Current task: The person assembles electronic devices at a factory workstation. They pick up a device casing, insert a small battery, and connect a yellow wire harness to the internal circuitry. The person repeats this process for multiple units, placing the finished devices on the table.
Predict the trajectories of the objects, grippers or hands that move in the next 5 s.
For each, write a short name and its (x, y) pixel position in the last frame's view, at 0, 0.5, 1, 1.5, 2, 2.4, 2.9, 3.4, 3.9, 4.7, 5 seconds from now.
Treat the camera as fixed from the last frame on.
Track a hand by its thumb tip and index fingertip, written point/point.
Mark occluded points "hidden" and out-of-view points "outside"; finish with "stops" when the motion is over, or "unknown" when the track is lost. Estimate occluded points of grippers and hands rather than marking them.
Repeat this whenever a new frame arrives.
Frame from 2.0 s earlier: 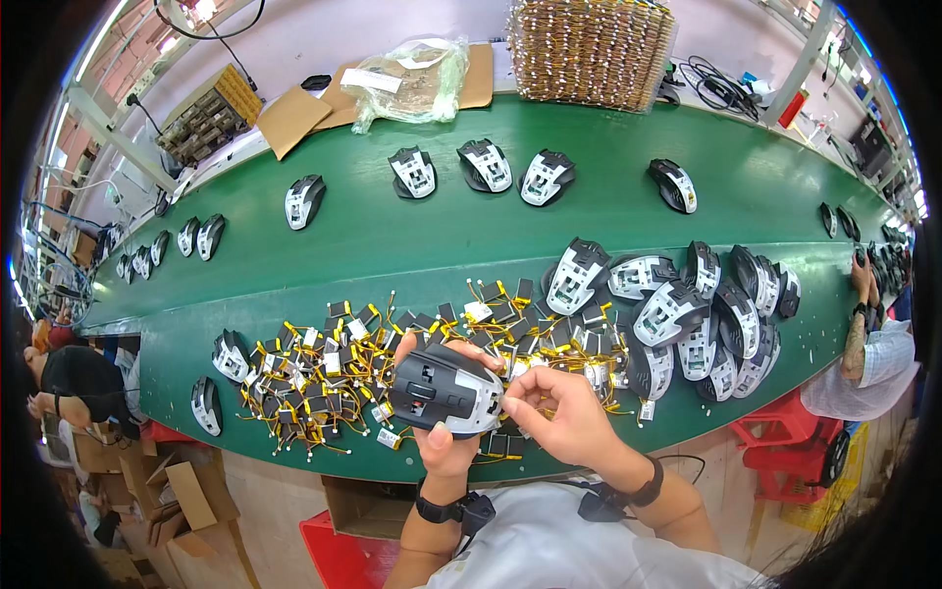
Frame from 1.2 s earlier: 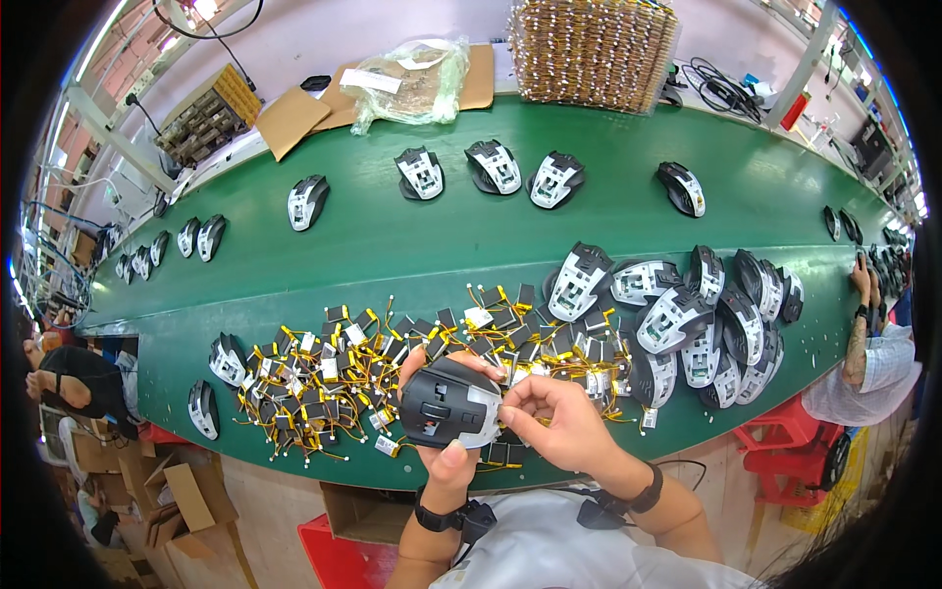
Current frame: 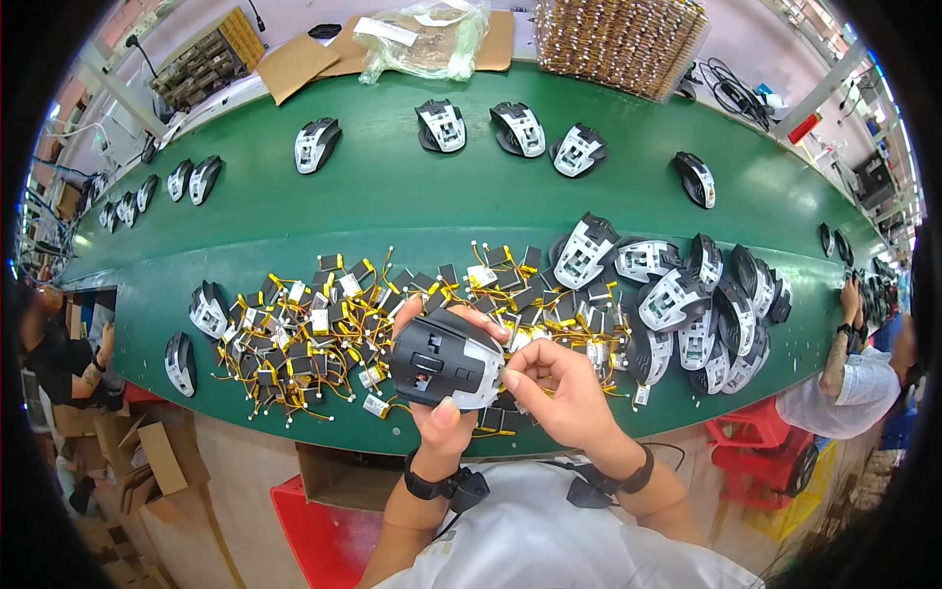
black and silver mouse casing: (446, 362) (459, 390) (425, 406) (441, 393) (460, 378) (466, 365) (437, 357) (434, 340) (397, 339) (412, 336) (410, 343)
small battery with yellow wires: hidden hidden hidden hidden hidden hidden hidden hidden (465, 380) (481, 360) (479, 363)
left hand: (452, 404)/(414, 293) (467, 441)/(416, 311) (393, 443)/(392, 331) (444, 421)/(425, 351) (469, 404)/(447, 311) (485, 394)/(449, 297) (427, 369)/(423, 287) (410, 342)/(420, 276) (362, 355)/(379, 266) (393, 364)/(382, 266) (393, 382)/(377, 274)
right hand: (506, 379)/(508, 381) (495, 382)/(497, 359) (477, 422)/(456, 408) (487, 419)/(467, 411) (507, 399)/(499, 396) (512, 381)/(505, 378) (532, 358)/(526, 339) (510, 350)/(495, 338) (467, 384)/(478, 368) (493, 359)/(482, 345) (492, 365)/(493, 363)

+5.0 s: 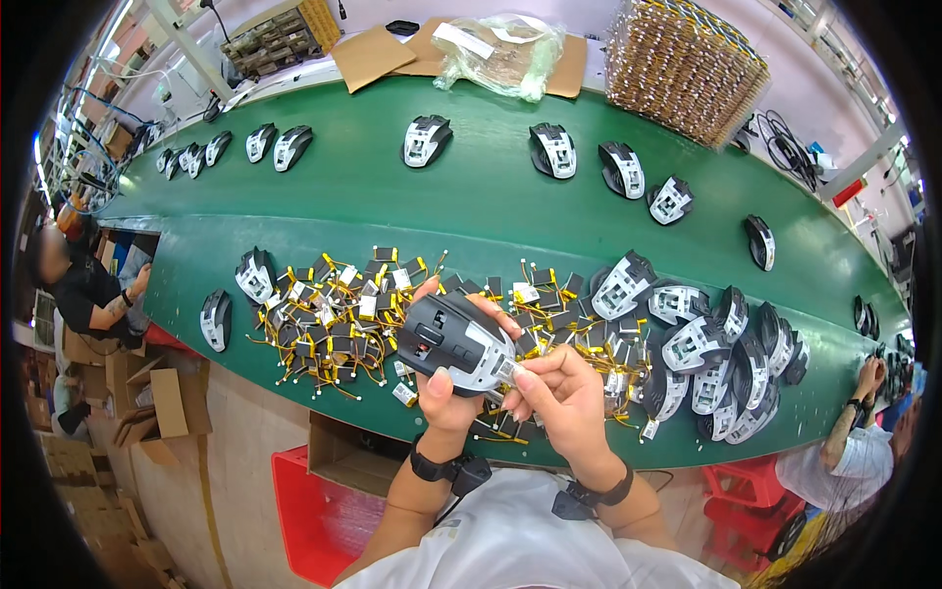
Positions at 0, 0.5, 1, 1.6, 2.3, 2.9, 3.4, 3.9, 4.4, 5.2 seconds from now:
black and silver mouse casing: (455, 343) (479, 344) (484, 338) (473, 336) (471, 339) (461, 349) (513, 409) (584, 381) (757, 234) (763, 258)
small battery with yellow wires: (511, 373) (522, 379) (507, 378) (496, 359) (510, 363) hidden hidden hidden hidden hidden
left hand: (435, 375)/(434, 275) (462, 364)/(466, 278) (437, 331)/(487, 277) (430, 320)/(475, 282) (439, 333)/(472, 282) (438, 342)/(471, 291) (548, 344)/(569, 321) (538, 357)/(556, 314) (516, 369)/(516, 320) (449, 334)/(460, 312)
right hand: (522, 376)/(523, 374) (526, 376)/(536, 374) (515, 393)/(526, 381) (512, 402)/(503, 371) (532, 393)/(516, 368) (537, 386)/(517, 373) (560, 408)/(555, 344) (556, 423)/(560, 327) (745, 234)/(744, 216) (680, 202)/(689, 203)

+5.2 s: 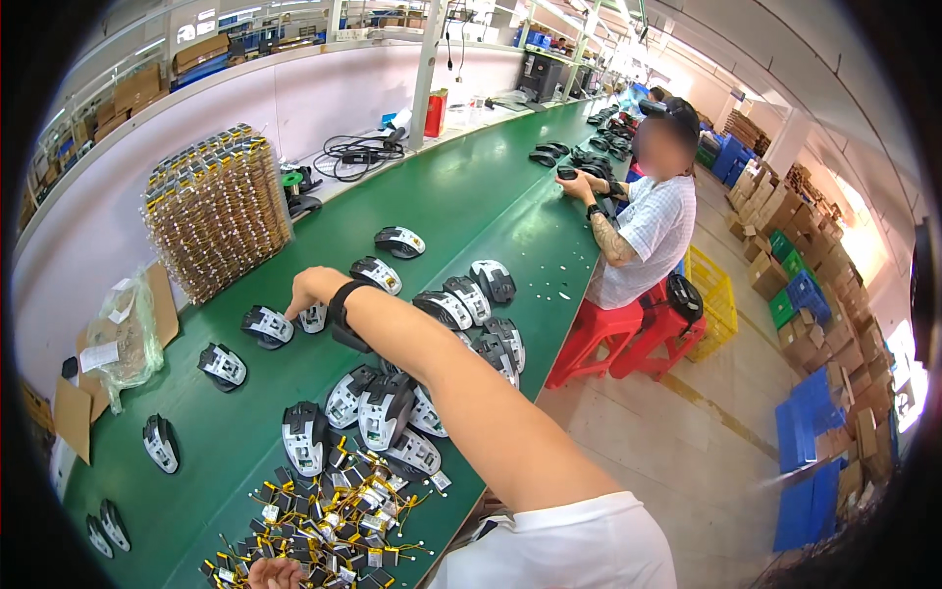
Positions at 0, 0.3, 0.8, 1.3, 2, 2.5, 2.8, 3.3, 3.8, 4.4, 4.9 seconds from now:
black and silver mouse casing: (311, 314) (320, 306) (284, 575) outside (274, 578) (276, 581) (277, 572) (279, 574) (289, 571) (291, 571) (298, 553)
small battery with yellow wires: hidden hidden hidden (335, 518) (328, 543) (320, 535) (325, 533) (342, 579) (340, 583) (343, 582) (332, 582)
left hand: (274, 578)/(264, 560) (280, 574)/(270, 553) outside/(263, 540) outside/(263, 555) outside/(243, 542) outside/(238, 547) outside/(246, 536) outside/(252, 534) (253, 576)/(265, 535) (255, 572)/(268, 545) (268, 563)/(284, 531)
right hand: (299, 315)/(308, 303) (307, 297)/(312, 292) (310, 570)/(244, 556) (355, 519)/(342, 514) (326, 536)/(318, 524) (324, 531)/(320, 524) (334, 529)/(328, 523) (339, 565)/(315, 568) (341, 563)/(310, 568) (341, 564)/(312, 568) (355, 553)/(323, 559)

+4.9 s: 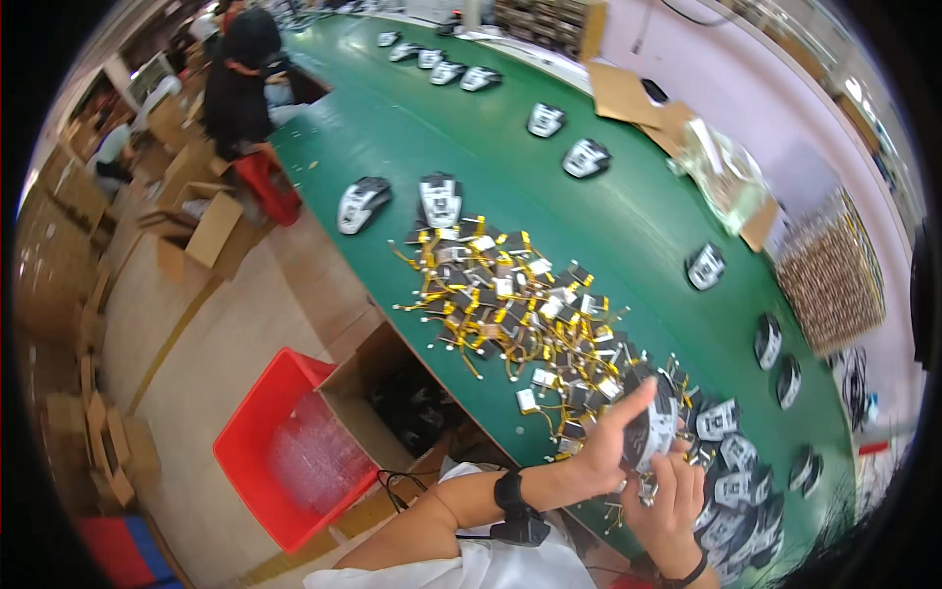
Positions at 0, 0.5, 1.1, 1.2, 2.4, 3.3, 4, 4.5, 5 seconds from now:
black and silver mouse casing: (652, 420) (622, 376) (638, 399) (638, 401) (652, 416) (647, 397) (646, 408) (654, 414) (654, 424)
small battery with yellow wires: (632, 460) (624, 444) hidden hidden (686, 464) (657, 485) (635, 493) (662, 458) (644, 460)
left hand: (639, 383)/(673, 407) (608, 370)/(644, 327) (633, 405)/(660, 356) (633, 407)/(660, 357) (650, 403)/(674, 379) (633, 373)/(667, 362) (635, 386)/(665, 371) (648, 415)/(672, 367) (648, 462)/(658, 365)
right hand: (645, 476)/(659, 454) (638, 444)/(635, 428) (632, 450)/(612, 463) (632, 451)/(611, 463) (686, 475)/(688, 461) (651, 501)/(661, 472) (632, 498)/(645, 473) (657, 464)/(666, 445) (662, 465)/(654, 452)

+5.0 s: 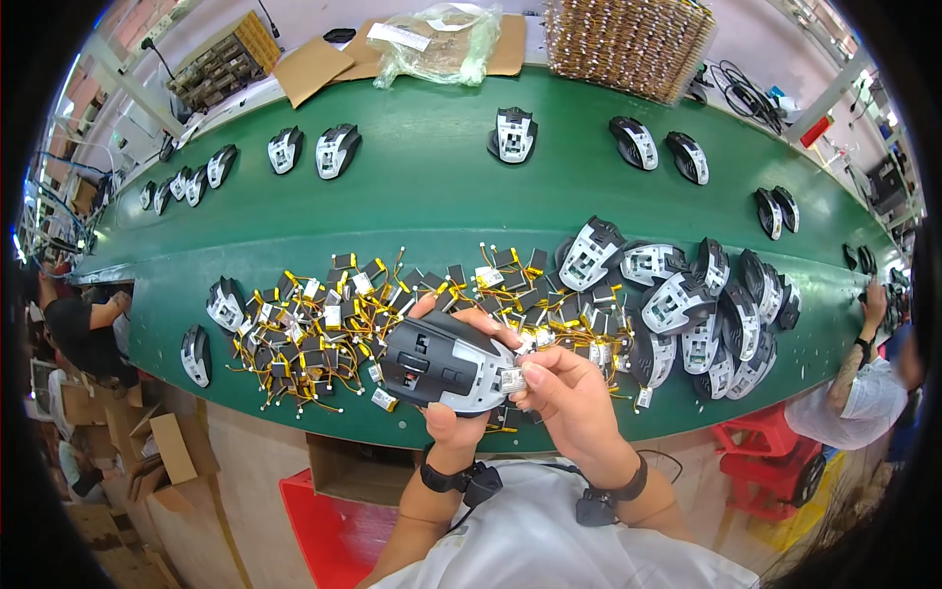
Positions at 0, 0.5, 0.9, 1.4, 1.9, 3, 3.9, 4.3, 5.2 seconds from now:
black and silver mouse casing: (447, 364) (454, 354) (502, 360) (468, 334) (455, 334) (524, 363) (598, 307) (702, 227) hidden
black and silver mouse casing: (687, 158) (687, 158) (687, 158) (687, 158) (687, 158) (687, 158) (687, 158) (687, 158) (704, 166)
left hand: (441, 420)/(428, 295) (411, 374)/(441, 287) (469, 333)/(517, 313) (440, 299)/(485, 293) (432, 292)/(474, 288) (500, 315)/(552, 310) (592, 254)/(610, 251) (638, 355)/(646, 291) (494, 423)/(510, 383)
right hand: (534, 370)/(520, 361) (513, 391)/(513, 366) (538, 388)/(553, 375) (515, 378)/(500, 356) (503, 372)/(490, 348) (554, 370)/(553, 297) (616, 356)/(616, 260) (693, 250)/(697, 195) (707, 169)/(715, 148)

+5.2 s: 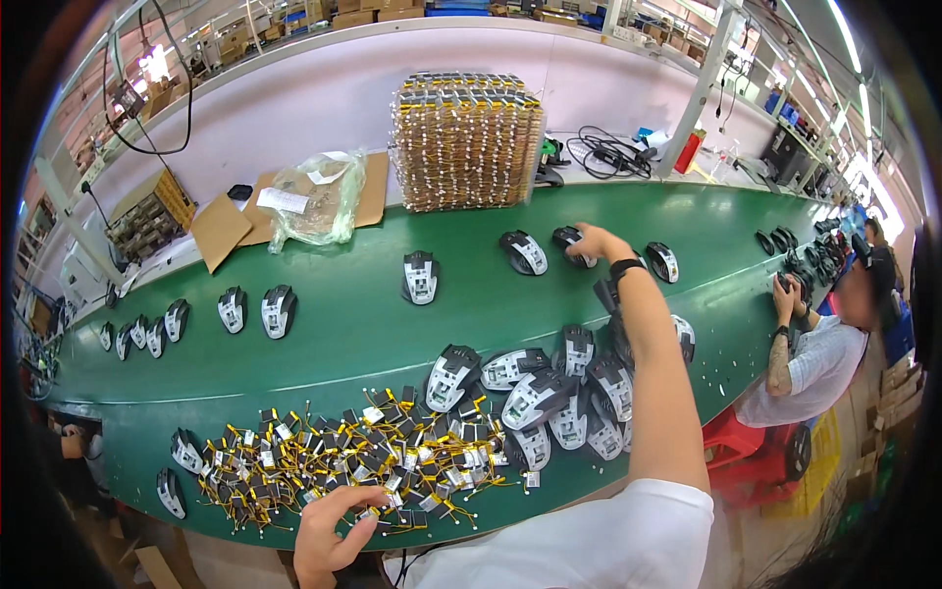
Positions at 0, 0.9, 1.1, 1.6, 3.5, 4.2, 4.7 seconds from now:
black and silver mouse casing: (574, 246) (338, 481) (347, 489) (373, 481) stops
small battery with yellow wires: hidden hidden (478, 475) (472, 471) (429, 497) stops
left hand: (380, 520)/(384, 492) (287, 475)/(338, 438) (294, 482)/(349, 444) (326, 475)/(378, 437) (354, 513)/(362, 426) (347, 511)/(351, 426) (356, 518)/(354, 429)
right hand: (575, 250)/(582, 225) (481, 434)/(473, 423) (498, 475)/(489, 470) (477, 472)/(479, 465) (425, 488)/(433, 488) stops

